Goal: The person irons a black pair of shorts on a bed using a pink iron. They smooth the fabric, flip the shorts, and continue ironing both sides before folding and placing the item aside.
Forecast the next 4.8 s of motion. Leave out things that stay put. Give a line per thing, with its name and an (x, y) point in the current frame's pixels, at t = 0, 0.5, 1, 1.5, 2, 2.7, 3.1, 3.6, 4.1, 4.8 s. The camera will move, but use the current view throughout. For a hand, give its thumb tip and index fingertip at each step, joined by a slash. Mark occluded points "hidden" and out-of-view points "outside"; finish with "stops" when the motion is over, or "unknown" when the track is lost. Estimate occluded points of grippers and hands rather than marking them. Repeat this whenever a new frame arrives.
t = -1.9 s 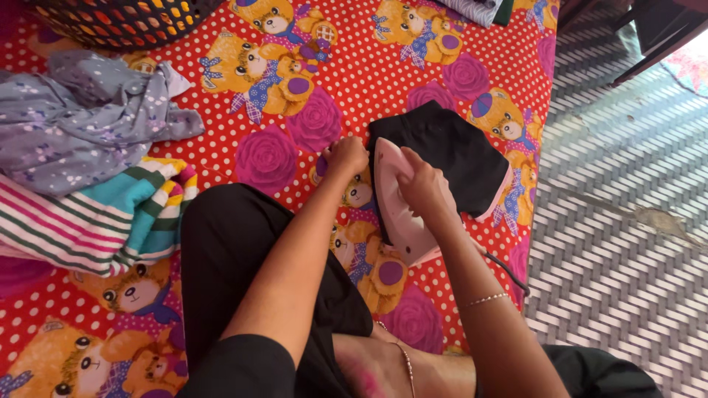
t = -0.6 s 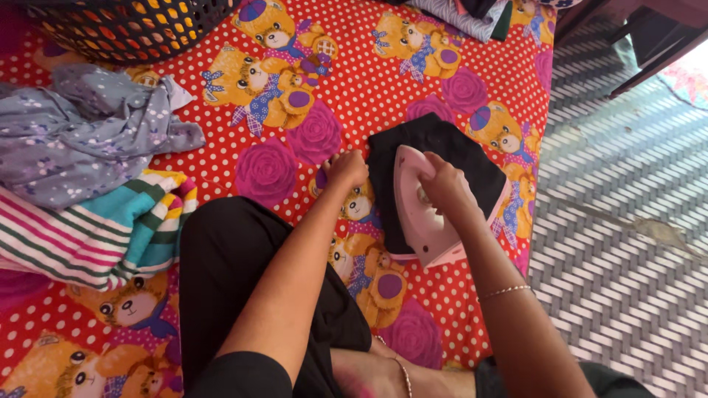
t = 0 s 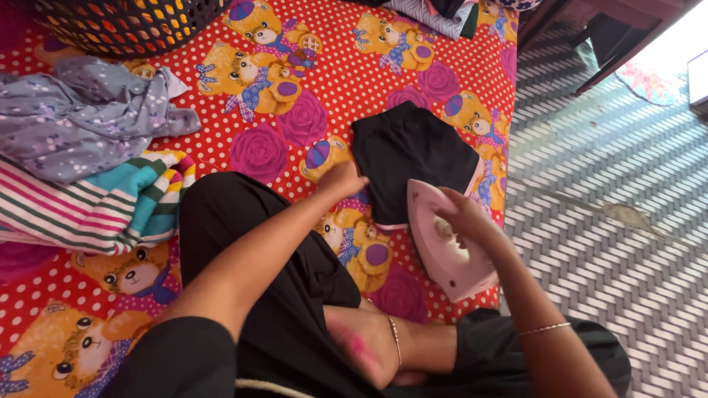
pink iron: (450, 243) (417, 215) (386, 192) (378, 196) (391, 227) (401, 221) (397, 185) (415, 201) (470, 248) (429, 188)
left hand: (364, 183)/(350, 180) (374, 224)/(372, 233) (366, 237)/(356, 246) (341, 169)/(338, 167) (346, 167)/(338, 168) (344, 178)/(339, 172) (362, 183)/(358, 153) (368, 224)/(356, 160) (376, 220)/(366, 166) (343, 254)/(371, 230)
right hand: (433, 208)/(436, 189) (406, 178)/(409, 164) (378, 163)/(379, 143) (370, 169)/(369, 149) (378, 197)/(377, 173) (392, 189)/(394, 170) (391, 151)/(394, 138) (406, 170)/(409, 153) (455, 217)/(460, 197) (410, 202)/(432, 186)

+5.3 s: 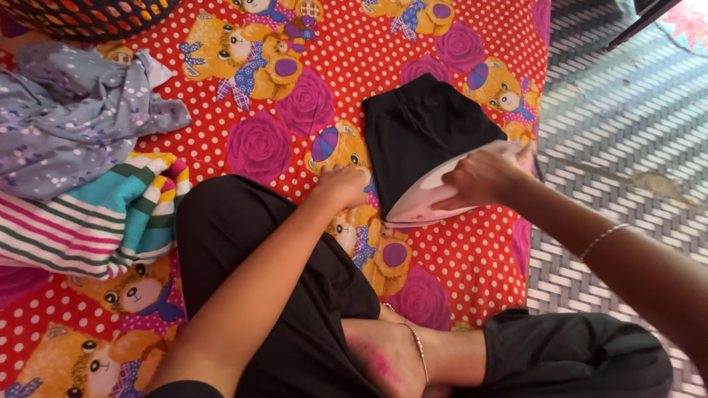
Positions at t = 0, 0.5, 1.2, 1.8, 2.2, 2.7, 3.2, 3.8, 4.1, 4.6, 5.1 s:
pink iron: (456, 186) (448, 186) (526, 243) (462, 274) stops
black shorts with pink trim: (424, 137) (424, 137) (424, 137) (425, 147) (432, 147) (479, 118) (481, 149) (459, 152) (505, 169) (509, 162) (518, 170)
left hand: (363, 200)/(355, 187) (361, 204)/(356, 174) (358, 170)/(354, 174) (379, 115)/(355, 98) (408, 104)/(415, 88) (433, 91)/(430, 71) (445, 33)/(456, 78) (452, 129)/(482, 106) (476, 141)/(534, 126) (484, 137)/(477, 104) (497, 126)/(492, 82)
right hand: (439, 213)/(460, 187) (429, 211)/(456, 187) (498, 241)/(523, 230) (427, 233)/(434, 229) (434, 101)/(424, 74) (542, 115)/(544, 104) (503, 120)/(510, 99) (533, 139)/(539, 95) (577, 150)/(571, 125) (595, 163)/(595, 147) (582, 151)/(604, 119)

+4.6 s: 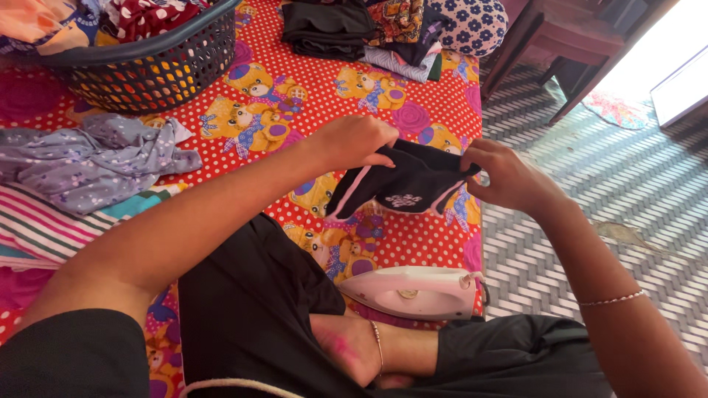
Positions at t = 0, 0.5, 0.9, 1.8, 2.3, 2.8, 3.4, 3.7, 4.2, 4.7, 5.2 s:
black shorts with pink trim: (405, 180) (409, 184) (404, 183) (403, 200) (401, 186) (434, 172) (441, 170) (426, 173) (420, 167) (416, 168) (392, 199)
left hand: (391, 168)/(384, 147) (389, 155)/(383, 129) (396, 147)/(384, 137) (428, 155)/(425, 143) (415, 166)/(425, 135) (372, 196)/(377, 178) (373, 200)/(371, 199) (392, 201)/(386, 169) (391, 209)/(386, 191) (391, 209)/(382, 195) (361, 190)/(347, 202)
right hand: (470, 182)/(467, 171) (459, 174)/(467, 151) (447, 194)/(424, 187) (427, 173)/(436, 154) (439, 160)/(439, 133) (483, 137)/(489, 121) (486, 132)/(491, 119) (459, 142)/(460, 124) (457, 143)/(453, 121) (456, 139)/(452, 114) (465, 163)/(462, 158)

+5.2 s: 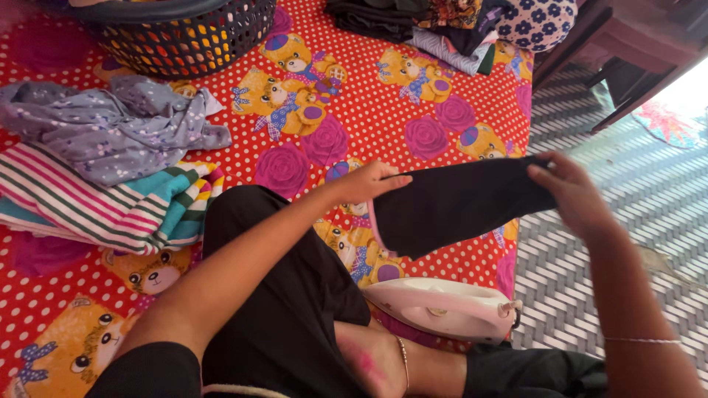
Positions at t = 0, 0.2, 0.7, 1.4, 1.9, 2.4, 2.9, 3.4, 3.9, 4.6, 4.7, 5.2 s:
pink iron: (442, 310) (442, 310) (442, 310) (442, 310) (442, 310) (433, 294) (386, 232) (385, 212) (387, 202) (403, 218) (405, 206) (418, 246)
black shorts with pink trim: (456, 205) (430, 210) (417, 212) (411, 212) (412, 210) (411, 201) stops
left hand: (411, 185)/(392, 196) (387, 191)/(385, 195) (373, 198)/(354, 196) (368, 194)/(355, 192) (365, 198)/(349, 197) (370, 184)/(362, 179) (361, 179)/(358, 181) (366, 181)/(357, 184) (362, 184)/(356, 187) (363, 190)/(357, 177) (367, 185)/(368, 165) (384, 210)/(381, 178)
right hand: (532, 171)/(527, 163) (492, 190)/(485, 188) (465, 199)/(464, 198) (465, 218)/(465, 219) (468, 224)/(474, 220) (429, 280)/(442, 278) (381, 203)/(397, 219) (385, 179)/(395, 196) (384, 165)/(396, 185) (407, 182)/(414, 204) (408, 169)/(414, 190) (423, 211)/(431, 231)

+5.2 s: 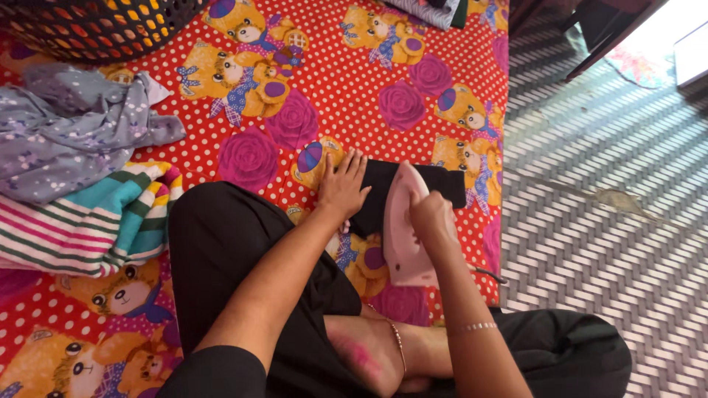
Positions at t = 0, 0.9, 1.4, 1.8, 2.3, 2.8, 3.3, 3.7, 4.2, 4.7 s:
pink iron: (412, 227) (442, 186) (446, 214) (446, 205) (437, 192) (422, 226) (406, 207) (383, 205) (382, 224) (403, 184)
left hand: (370, 188)/(364, 155) (390, 188)/(374, 154) (382, 181)/(364, 153) (376, 178)/(363, 150) (372, 177)/(358, 148) (363, 176)/(358, 149) (351, 164)/(340, 153) (345, 167)/(339, 166) (339, 164)/(335, 159) (348, 155)/(338, 143)
right hand: (413, 189)/(423, 208) (437, 151)/(452, 161) (439, 177)/(457, 186) (439, 164)/(451, 180) (428, 156)/(442, 174) (423, 188)/(432, 205) (403, 166)/(416, 184) (381, 168)/(393, 157) (378, 188)/(386, 172) (403, 142)/(413, 131)

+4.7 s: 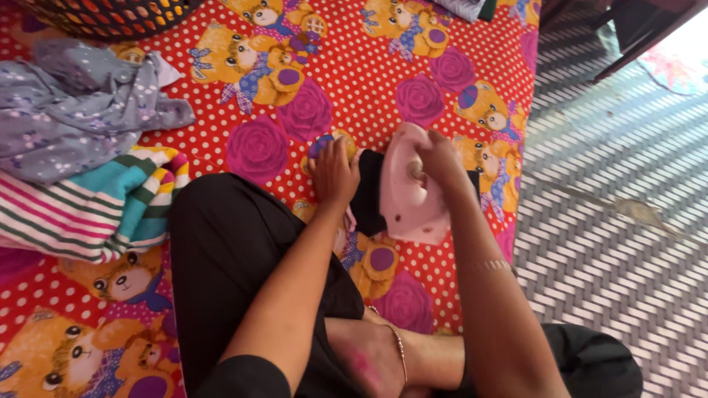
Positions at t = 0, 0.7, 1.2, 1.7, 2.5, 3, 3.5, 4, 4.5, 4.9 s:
pink iron: (414, 186) (449, 202) (440, 213) (379, 192) (401, 182) (450, 205) (440, 195) (443, 193) (412, 202) (393, 196)
left hand: (359, 153)/(348, 139) (370, 146)/(361, 146) (355, 176)/(339, 178) (345, 176)/(339, 171) (344, 187)/(342, 189) (375, 151)/(371, 143) (373, 149)/(365, 146) (358, 147)/(352, 152) (353, 174)/(341, 179) (352, 175)/(348, 171)
right hand: (418, 143)/(429, 131) (444, 163)/(458, 147) (448, 179)/(464, 157) (381, 156)/(395, 137) (405, 149)/(414, 129) (448, 171)/(455, 149) (440, 158)/(450, 139) (442, 158)/(451, 138) (419, 161)/(422, 141) (393, 161)/(401, 138)

